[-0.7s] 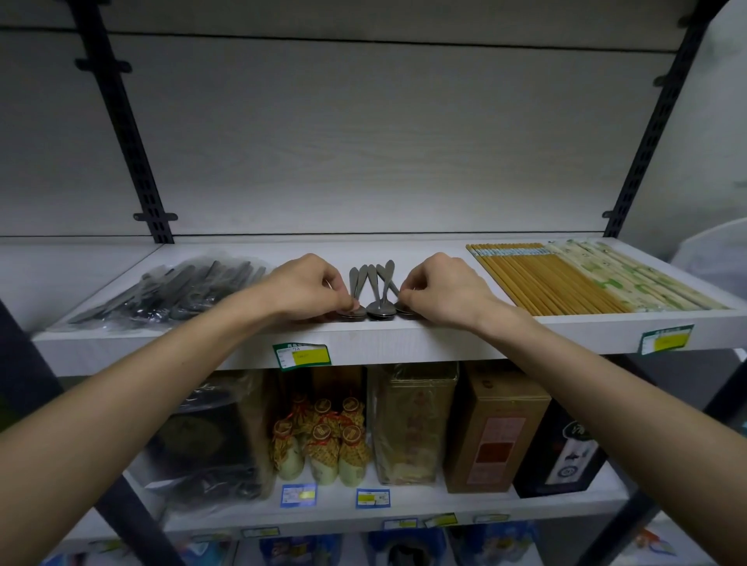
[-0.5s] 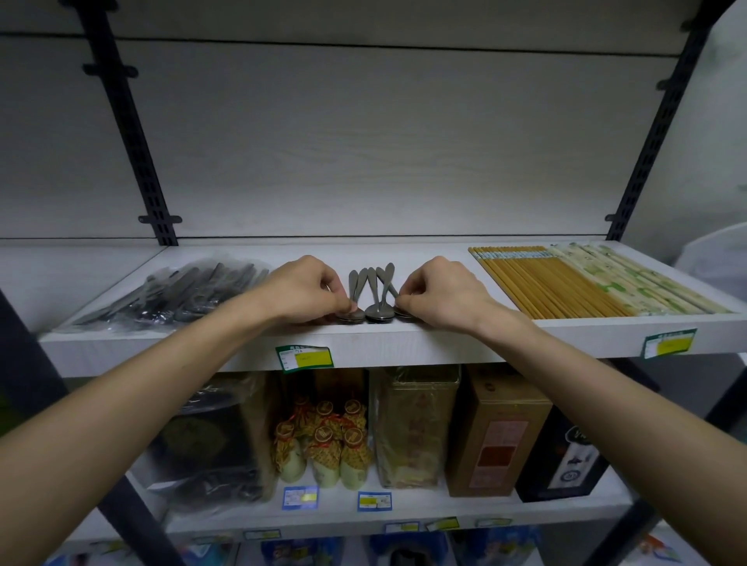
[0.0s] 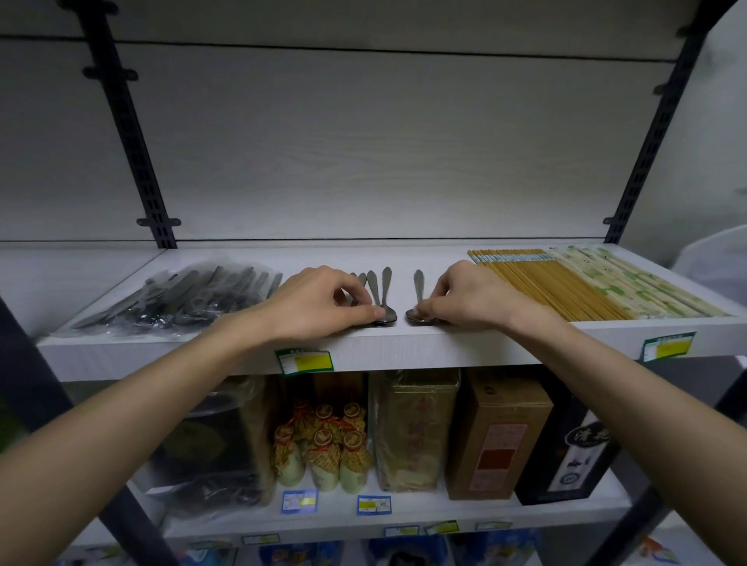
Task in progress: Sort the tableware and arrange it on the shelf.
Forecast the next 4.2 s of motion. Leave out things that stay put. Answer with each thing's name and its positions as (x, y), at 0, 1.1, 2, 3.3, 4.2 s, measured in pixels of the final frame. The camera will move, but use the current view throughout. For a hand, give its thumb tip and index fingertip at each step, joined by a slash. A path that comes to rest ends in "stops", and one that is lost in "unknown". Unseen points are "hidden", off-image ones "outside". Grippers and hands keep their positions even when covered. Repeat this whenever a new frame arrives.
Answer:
small metal spoon: (419, 299) (380, 297) hidden hidden hidden
left hand: (388, 309)/(373, 308) (364, 323)/(357, 309) (386, 301)/(359, 315) (386, 294)/(381, 306) (360, 296)/(368, 307)
right hand: (414, 308)/(435, 316) (388, 303)/(393, 312) (400, 297)/(395, 311) (385, 295)/(378, 301) (389, 298)/(385, 307)

